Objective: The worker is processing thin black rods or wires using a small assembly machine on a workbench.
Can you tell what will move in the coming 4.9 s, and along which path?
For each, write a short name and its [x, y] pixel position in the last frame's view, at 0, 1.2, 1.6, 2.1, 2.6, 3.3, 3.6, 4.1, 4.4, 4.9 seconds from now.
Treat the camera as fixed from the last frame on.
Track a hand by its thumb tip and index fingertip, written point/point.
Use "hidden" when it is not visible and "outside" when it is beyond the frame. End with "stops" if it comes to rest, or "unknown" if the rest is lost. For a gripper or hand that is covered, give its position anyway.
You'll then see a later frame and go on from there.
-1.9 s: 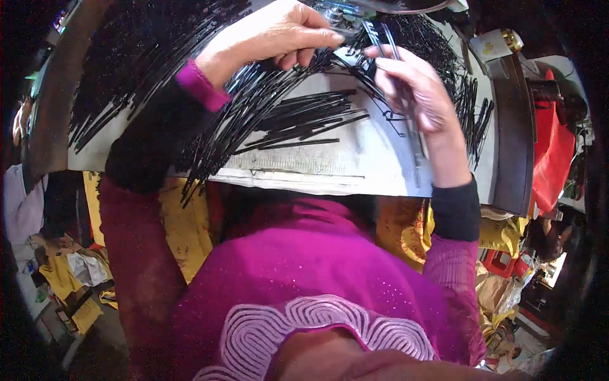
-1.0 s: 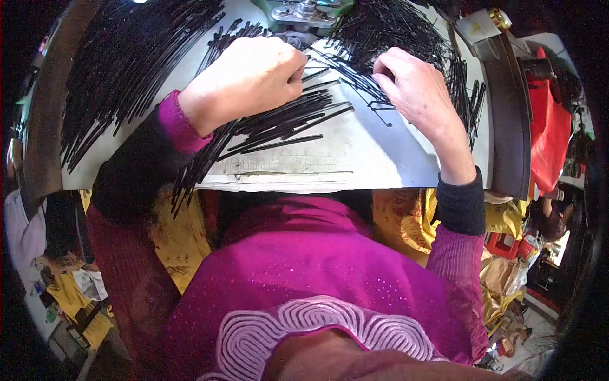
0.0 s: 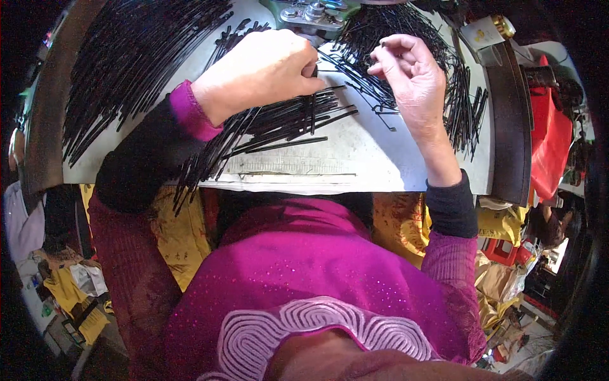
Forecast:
short black channel rod: [313, 103] [310, 75] [297, 49] [299, 42] [300, 20] [332, 12] [348, 55] [368, 61] [373, 76] [351, 90]
thin hooked black wire: [376, 59] [352, 88] [339, 66] [331, 57] [328, 26] hidden hidden hidden hidden [322, 39]
left hand: [311, 78]/[300, 71] [315, 69]/[306, 64] [313, 41]/[305, 49] [313, 34]/[305, 45] [311, 10]/[305, 17] [318, 8]/[315, 21] [338, 37]/[331, 47] [223, 27]/[209, 21] [228, 23]/[221, 10] [298, 15]/[311, 5]
right hand: [379, 54]/[381, 45] [339, 66]/[335, 63] [339, 57]/[333, 54] [332, 42]/[326, 52] [331, 20]/[324, 25] [371, 14]/[364, 11] [371, 17]/[358, 16] [372, 15]/[357, 17] [349, 23]/[333, 28] [321, 41]/[312, 47]

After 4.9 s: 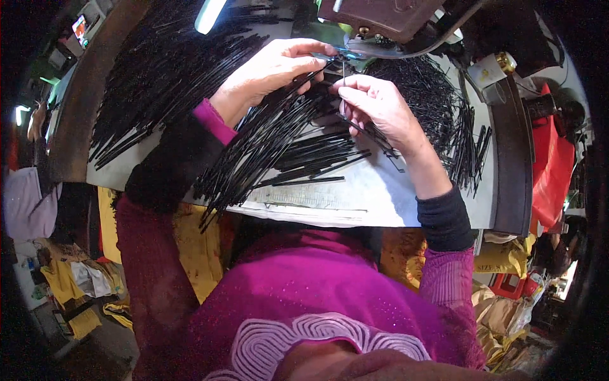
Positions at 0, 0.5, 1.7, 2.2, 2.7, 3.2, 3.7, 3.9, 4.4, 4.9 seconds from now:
short black channel rod: [366, 135] [371, 131] [371, 130] [368, 121] [368, 120] [361, 57] [362, 58] [362, 59] [363, 58] [357, 113]
thin hooked black wire: [344, 88] [348, 82] [347, 85] [343, 81] [352, 73] hidden hidden hidden hidden hidden
long black rib rod: [278, 98] [281, 94] [281, 96] [309, 102] [313, 89] [323, 53] [327, 53] [328, 54] [328, 54] [340, 87]
left hand: [325, 65]/[335, 55] [333, 58]/[339, 49] [334, 58]/[329, 65] [335, 90]/[327, 92] [333, 84]/[321, 93] [325, 50]/[315, 63] [327, 48]/[321, 60] [328, 51]/[321, 62] [333, 52]/[325, 63] [336, 83]/[326, 88]
right hand: [343, 90]/[334, 94] [348, 84]/[338, 87] [346, 86]/[335, 88] [342, 97]/[339, 103] [367, 74]/[358, 75] [387, 60]/[378, 59] [389, 60]/[381, 57] [388, 59]/[380, 58] [387, 62]/[379, 60] [347, 98]/[346, 85]

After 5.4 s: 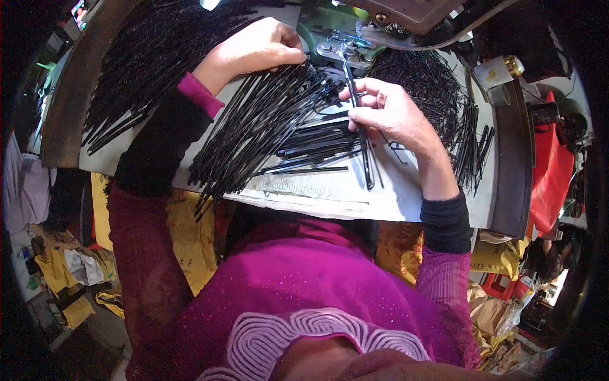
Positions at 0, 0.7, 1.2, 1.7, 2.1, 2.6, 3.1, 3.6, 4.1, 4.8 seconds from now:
short black channel rod: [360, 124] [356, 121] [357, 114] [362, 115] [366, 115] [357, 114] [358, 114] [414, 124] hidden hidden
long black rib rod: [365, 129] [362, 124] [363, 118] [369, 120] [372, 118] [364, 114] [365, 117] [418, 126] hidden hidden
left hand: [304, 59]/[292, 58] [340, 52]/[343, 46] [348, 43]/[347, 39] [348, 44]/[336, 53] [352, 50]/[347, 60] [349, 47]/[339, 63] [349, 49]/[339, 63] [353, 77]/[340, 81] [335, 111]/[328, 105] [333, 103]/[337, 95]
right hand: [352, 111]/[343, 97] [351, 106]/[341, 91] [353, 93]/[344, 81] [361, 79]/[350, 74] [359, 73]/[352, 69] [353, 68]/[348, 67] [351, 65]/[345, 66] [399, 85]/[386, 82] [440, 106]/[442, 94] [382, 82]/[387, 77]

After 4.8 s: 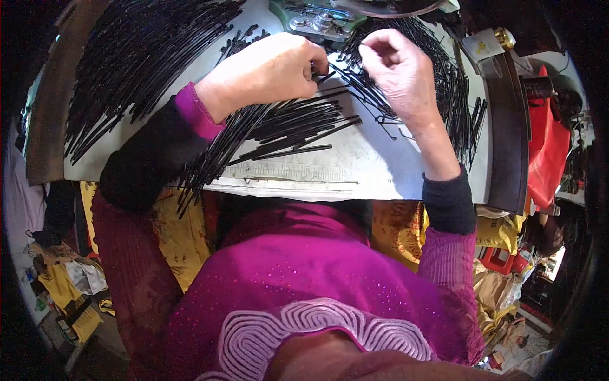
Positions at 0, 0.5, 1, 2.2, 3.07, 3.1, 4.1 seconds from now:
short black channel rod: [322, 78] [306, 71] [304, 57] [306, 39] [304, 30] stops
thin hooked black wire: hidden hidden [367, 93] [352, 62] [343, 42] stops
left hand: [311, 79]/[316, 71] [320, 70]/[313, 66] [318, 53]/[311, 54] [314, 40]/[310, 45] [309, 24]/[307, 27] [308, 24]/[307, 27] [311, 26]/[303, 36]
right hand: [363, 54]/[368, 49] [423, 84]/[426, 78] [400, 117]/[395, 110] [357, 62]/[344, 53] [354, 46]/[340, 36] [355, 46]/[340, 37] [357, 40]/[343, 33]

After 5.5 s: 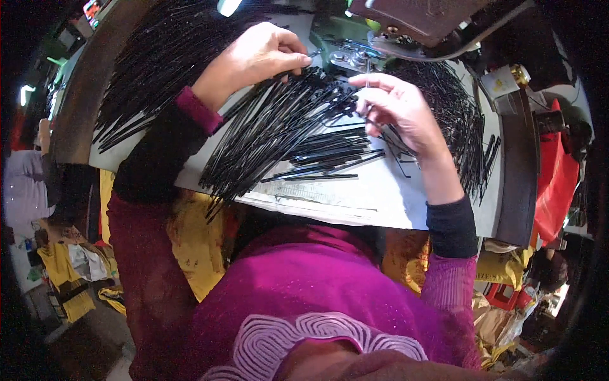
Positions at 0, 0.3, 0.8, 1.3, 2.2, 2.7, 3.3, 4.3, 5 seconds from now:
short black channel rod: [390, 141] [381, 132] [386, 130] [387, 129] [389, 125] [380, 62] [381, 57] [383, 57] [370, 89]
thin hooked black wire: [367, 90] [362, 87] [367, 84] [367, 84] [371, 73] hidden hidden hidden hidden
long black rib rod: [266, 84] [297, 88] [301, 85] [301, 84] [327, 87] [340, 58] [348, 50] [350, 51] [354, 80]
left hand: [312, 62]/[304, 61] [341, 66]/[334, 69] [352, 63]/[346, 65] [354, 59]/[345, 67] [349, 84]/[340, 90] [344, 58]/[331, 70] [353, 44]/[338, 56] [353, 48]/[344, 58] [355, 76]/[345, 85]
right hand: [366, 92]/[354, 84] [361, 94]/[349, 85] [367, 87]/[354, 79] [366, 86]/[355, 80] [381, 81]/[369, 77] [398, 65]/[389, 65] [407, 63]/[399, 58] [404, 64]/[396, 61] [370, 89]/[372, 76]

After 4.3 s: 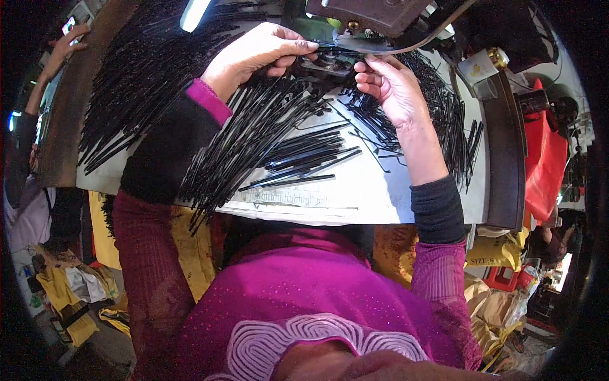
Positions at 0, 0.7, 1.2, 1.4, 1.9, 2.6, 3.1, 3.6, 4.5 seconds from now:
short black channel rod: [350, 53] [339, 87] [344, 113] [341, 125] [338, 128] [335, 119] [339, 124] [348, 124] [340, 123]
long black rib rod: [317, 50] [322, 79] [350, 119] [347, 129] [346, 130] [341, 123] [347, 125] [353, 126] [346, 121]
left hand: [318, 47]/[311, 58] [322, 76]/[313, 86] [287, 74]/[273, 66] [292, 68]/[286, 70] [318, 57]/[319, 53] [330, 51]/[329, 49] [327, 52]/[317, 59] [326, 57]/[324, 66] [330, 53]/[322, 67]
right hand: [373, 57]/[365, 56] [339, 87]/[340, 73] [340, 110]/[332, 93] [336, 119]/[327, 101] [336, 112]/[326, 96] [334, 104]/[329, 89] [338, 91]/[330, 86] [334, 90]/[331, 83] [330, 81]/[328, 74]

